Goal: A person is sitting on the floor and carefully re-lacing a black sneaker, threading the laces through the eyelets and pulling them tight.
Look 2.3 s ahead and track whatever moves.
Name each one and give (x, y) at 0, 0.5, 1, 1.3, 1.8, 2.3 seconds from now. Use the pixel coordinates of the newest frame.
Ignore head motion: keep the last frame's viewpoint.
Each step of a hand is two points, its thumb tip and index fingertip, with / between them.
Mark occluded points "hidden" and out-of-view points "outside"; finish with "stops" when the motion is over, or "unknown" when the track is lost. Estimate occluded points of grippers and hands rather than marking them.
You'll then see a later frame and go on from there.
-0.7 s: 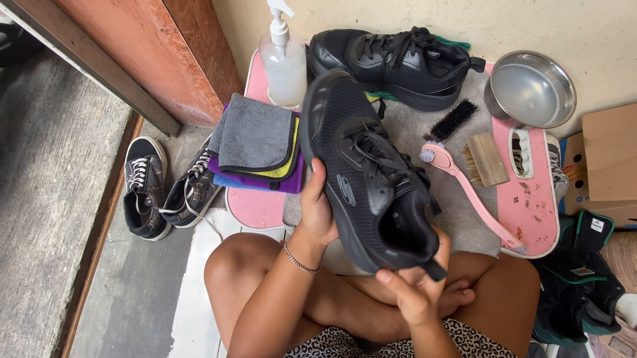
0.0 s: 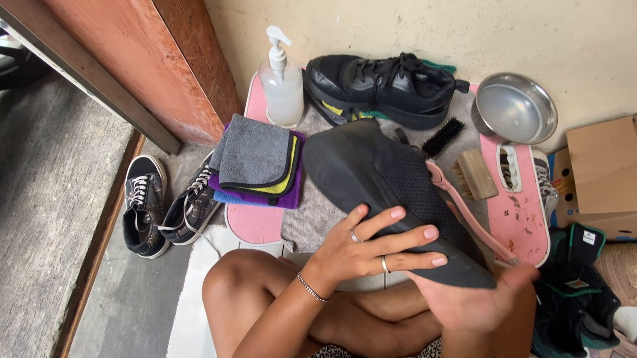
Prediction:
black sneaker: (393, 199) (397, 213) (361, 162) (351, 160) (375, 169) (360, 157)
black sneaker: (383, 89) (383, 89) (383, 89) (377, 81) (455, 47) (426, 136)
left hand: (416, 242)/(446, 250) (325, 217)/(337, 144) (324, 211)/(287, 164) (369, 215)/(303, 184) (399, 239)/(331, 223) (373, 242)/(362, 162)
right hand: (523, 279)/(449, 212) (467, 262)/(469, 264) (452, 156)/(443, 126) (431, 114)/(432, 89) (465, 78)/(485, 92) (407, 164)/(417, 183)

